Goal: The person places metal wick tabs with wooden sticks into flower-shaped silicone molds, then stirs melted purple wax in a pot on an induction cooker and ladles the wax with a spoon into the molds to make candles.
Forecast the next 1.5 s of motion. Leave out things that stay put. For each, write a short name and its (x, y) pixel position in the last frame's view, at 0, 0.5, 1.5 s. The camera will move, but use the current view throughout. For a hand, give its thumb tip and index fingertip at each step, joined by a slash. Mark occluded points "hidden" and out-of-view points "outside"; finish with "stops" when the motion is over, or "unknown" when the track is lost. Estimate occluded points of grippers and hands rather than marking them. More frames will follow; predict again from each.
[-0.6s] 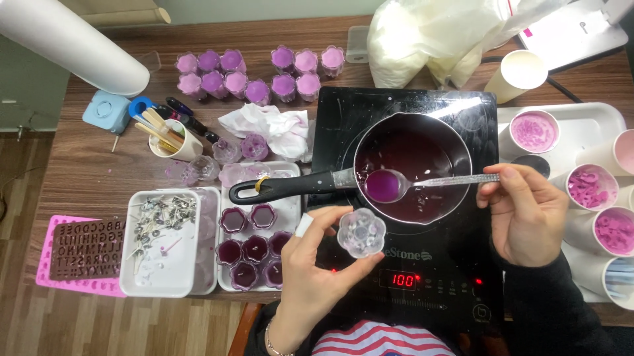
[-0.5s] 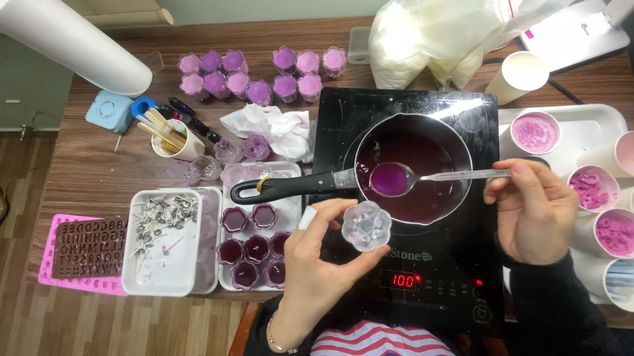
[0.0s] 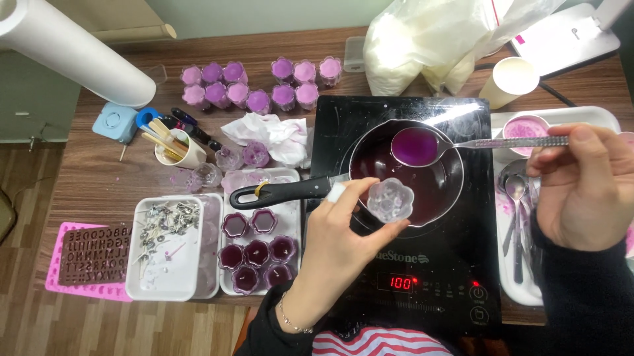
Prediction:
clear flower-shaped candle mold: (390, 200) (395, 181) (378, 190)
metal spoon: (474, 144) (464, 162) (479, 159)
left hand: (405, 224)/(376, 183) (413, 196)/(386, 161) (393, 212)/(364, 174)
right hand: (578, 140)/(556, 154) (576, 155)/(554, 166) (599, 175)/(572, 180)

